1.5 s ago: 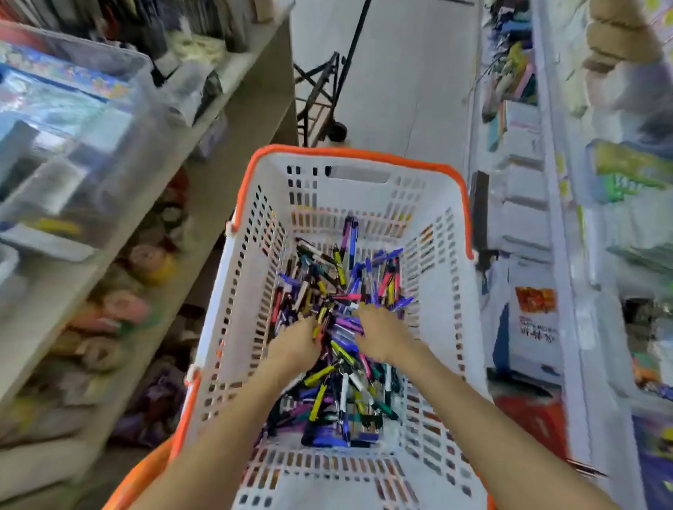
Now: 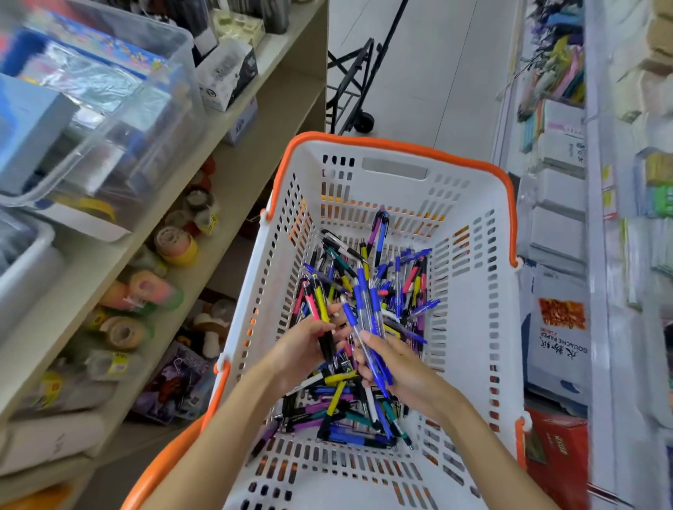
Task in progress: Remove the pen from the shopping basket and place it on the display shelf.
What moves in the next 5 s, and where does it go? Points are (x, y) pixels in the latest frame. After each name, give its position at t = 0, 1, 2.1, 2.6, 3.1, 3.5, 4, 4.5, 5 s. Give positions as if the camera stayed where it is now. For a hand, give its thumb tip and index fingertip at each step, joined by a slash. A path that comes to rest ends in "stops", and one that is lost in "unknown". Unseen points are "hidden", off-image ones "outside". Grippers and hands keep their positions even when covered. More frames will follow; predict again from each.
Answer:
bunch of mostly blue pens: (352, 326) (341, 316) (357, 333) (357, 338) (342, 304) (330, 289) (331, 301) (352, 340) (342, 341)
left hand: (337, 326)/(347, 318) (361, 288)/(372, 296) (386, 324)/(392, 341) (381, 342)/(389, 352) (345, 277)/(365, 280) (328, 263)/(357, 269) (347, 276)/(361, 283) (385, 339)/(382, 345) (374, 340)/(385, 345)
right hand: (355, 333)/(346, 345) (354, 314)/(356, 326) (373, 292)/(364, 300) (404, 292)/(398, 291) (370, 302)/(372, 282) (353, 316)/(353, 305) (361, 313)/(346, 290) (381, 297)/(384, 307) (428, 262)/(428, 284)

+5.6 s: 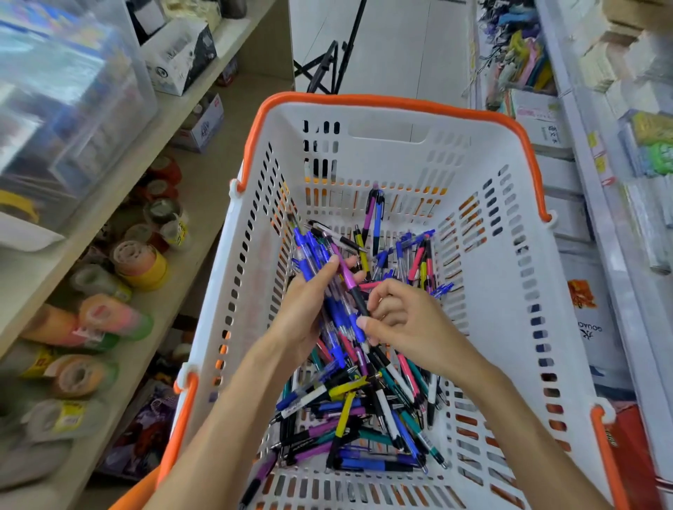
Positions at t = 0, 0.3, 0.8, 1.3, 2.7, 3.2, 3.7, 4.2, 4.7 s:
bunch of mostly blue pens: (326, 294) (351, 320) (359, 362) (327, 292) outside hidden hidden hidden hidden
purple and black pen: (350, 281) (351, 285) (352, 291) (353, 297) hidden hidden hidden hidden hidden
left hand: (338, 256)/(359, 260) (382, 308)/(376, 324) (398, 379)/(386, 391) (334, 264)/(349, 268) unknown
right hand: (358, 319)/(368, 312) (380, 279)/(373, 269) (390, 312)/(383, 309) (425, 259)/(428, 250) outside unknown

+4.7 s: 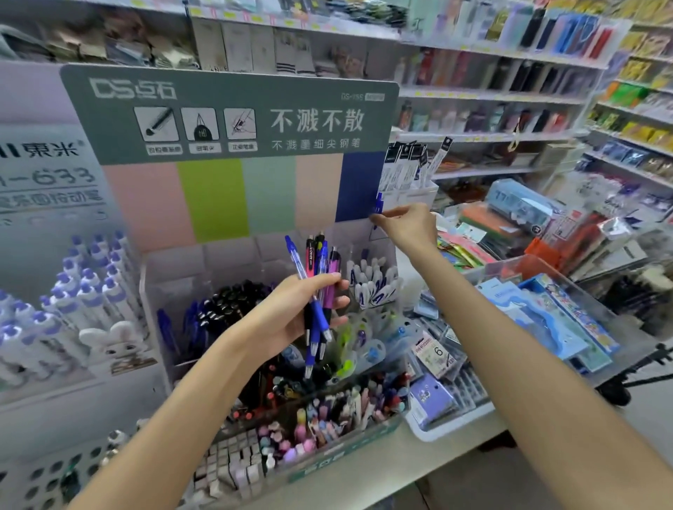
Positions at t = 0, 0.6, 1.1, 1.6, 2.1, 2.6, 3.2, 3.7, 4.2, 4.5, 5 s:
bunch of mostly blue pens: (317, 297) (318, 298) (264, 304) (269, 296) (278, 285) (293, 287) (314, 281) (299, 273) (301, 276) (311, 277) (298, 273)
purple and black pen: (331, 284) (356, 275) (303, 240) (302, 233) stops
clear blue pen: hidden hidden hidden (284, 268) (375, 214) (364, 230) (367, 220) (367, 220) hidden hidden hidden
clear blue pen: hidden hidden hidden hidden hidden hidden (332, 260) (389, 207) (369, 222) hidden hidden
clear blue pen: (308, 286) (312, 288) (257, 289) (261, 288) (274, 282) (286, 271) (311, 274) (295, 270) (301, 265) (316, 254) (405, 186)
pink and black pen: (310, 271) (317, 264) (262, 269) (265, 263) (278, 261) hidden hidden (288, 267) (300, 272) (307, 275) (296, 273)
yellow and black pen: hidden (329, 250) (273, 253) (274, 248) (288, 247) (304, 253) (322, 247) (305, 244) (314, 247) (310, 247) (303, 246)
left hand: (343, 276)/(349, 282) (347, 278)/(360, 280) (296, 280)/(308, 287) (298, 268)/(309, 271) (304, 259)/(317, 266) (309, 265)/(318, 275) (335, 260)/(343, 258) (317, 245)/(328, 257) (305, 254)/(328, 268) (309, 251)/(337, 267) (306, 253)/(322, 263)
right hand: (369, 212)/(378, 215) (365, 234)/(359, 238) (295, 216)/(302, 200) (288, 236)/(293, 246) (413, 187)/(409, 191) (361, 201)/(375, 200) (327, 239)/(330, 250) (396, 185)/(399, 193) (372, 193)/(398, 195) (305, 234)/(326, 252) (421, 170)/(412, 176)

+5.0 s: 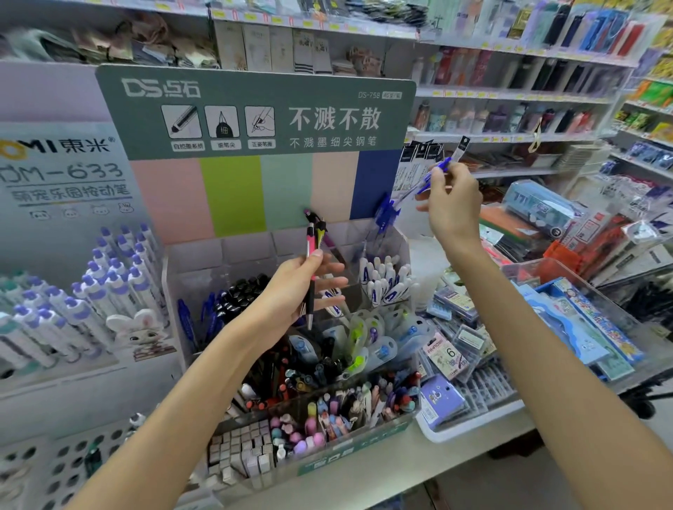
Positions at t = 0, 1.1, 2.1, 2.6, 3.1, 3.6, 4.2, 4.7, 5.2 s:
pink and black pen: (311, 268) (316, 243) (324, 235) (324, 235) (324, 235) hidden hidden hidden hidden
yellow and black pen: (319, 242) (368, 229) (376, 206) (321, 239) (319, 240) hidden hidden hidden hidden
left hand: (321, 249)/(337, 259) (328, 219)/(337, 222) (309, 228)/(302, 199) (285, 245)/(288, 240) (348, 294)/(354, 296) outside outside outside outside
right hand: (437, 169)/(428, 175) (383, 184)/(370, 206) (389, 176)/(385, 179) (307, 228)/(320, 217) (383, 273)/(383, 268) outside outside outside outside

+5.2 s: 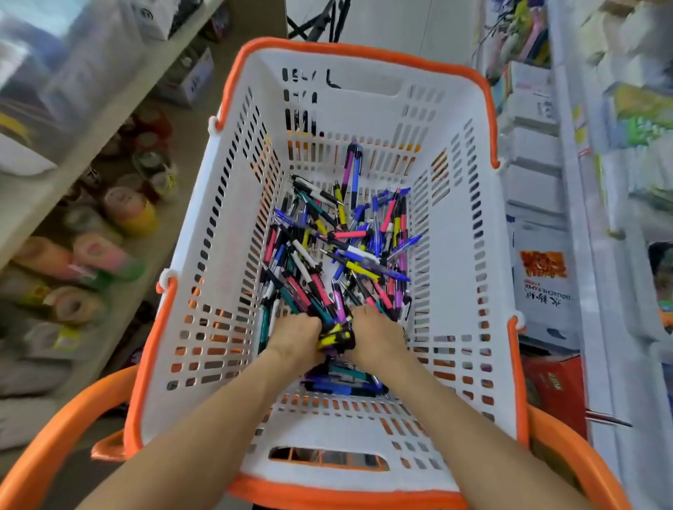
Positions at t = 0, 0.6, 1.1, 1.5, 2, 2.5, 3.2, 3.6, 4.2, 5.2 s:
bunch of multicolored pens: (335, 339) (329, 326) (324, 263) (316, 258) (305, 258) (318, 313) (343, 302) (343, 300) (320, 286) (289, 264)
white and black pen: hidden hidden (368, 246) (359, 237) (352, 248) (359, 328) (371, 296) (365, 299) hidden hidden
left hand: (322, 350)/(312, 332) (320, 350)/(306, 334) (338, 257)/(350, 279) (334, 251)/(344, 259) (325, 249)/(326, 249) (341, 322)/(344, 338) (359, 329)/(367, 327) (363, 326)/(369, 307) (349, 280)/(349, 297) (316, 238)/(322, 256)
right hand: (345, 350)/(356, 313) (362, 336)/(365, 334) (355, 263)/(344, 258) (352, 256)/(341, 255) (356, 254)/(346, 261) (355, 315)/(363, 319) (367, 251)/(358, 260) (361, 268)/(349, 264) (437, 201)/(425, 198) (301, 302)/(313, 285)

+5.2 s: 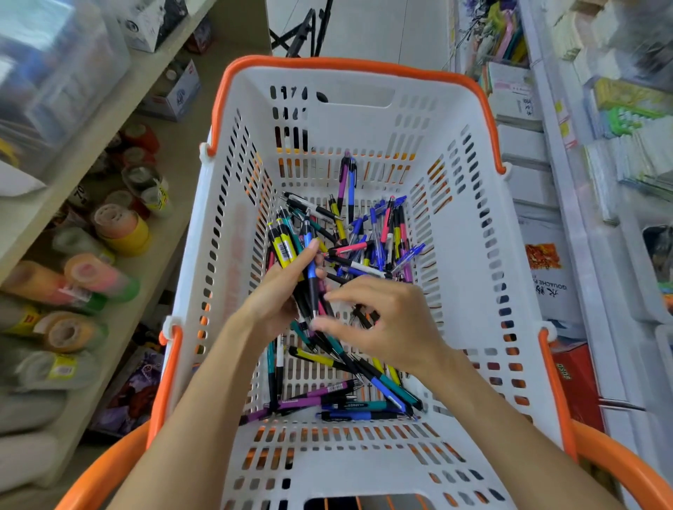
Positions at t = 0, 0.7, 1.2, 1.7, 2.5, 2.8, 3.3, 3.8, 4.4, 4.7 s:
bunch of multicolored pens: (300, 271) (337, 343) (342, 329) (345, 317) (347, 336) (343, 330) (336, 319) (292, 266) (315, 280) (348, 323)
white and black pen: hidden hidden hidden hidden hidden (336, 314) (392, 247) (324, 226) (340, 290) hidden
left hand: (324, 243)/(331, 261) (373, 372)/(370, 361) (377, 341)/(378, 349) (369, 332)/(373, 338) (369, 371)/(351, 354) (377, 351)/(367, 359) (367, 328)/(370, 336) (308, 242)/(327, 239) (345, 275)/(351, 263) (375, 338)/(388, 329)
right hand: (318, 309)/(325, 291) (371, 296)/(349, 290) (370, 287)/(357, 271) (396, 235)/(371, 238) (364, 303)/(346, 308) (358, 285)/(351, 288) (445, 208)/(434, 219) (358, 265)/(353, 245) (369, 247)/(351, 256) (381, 239)/(352, 233)

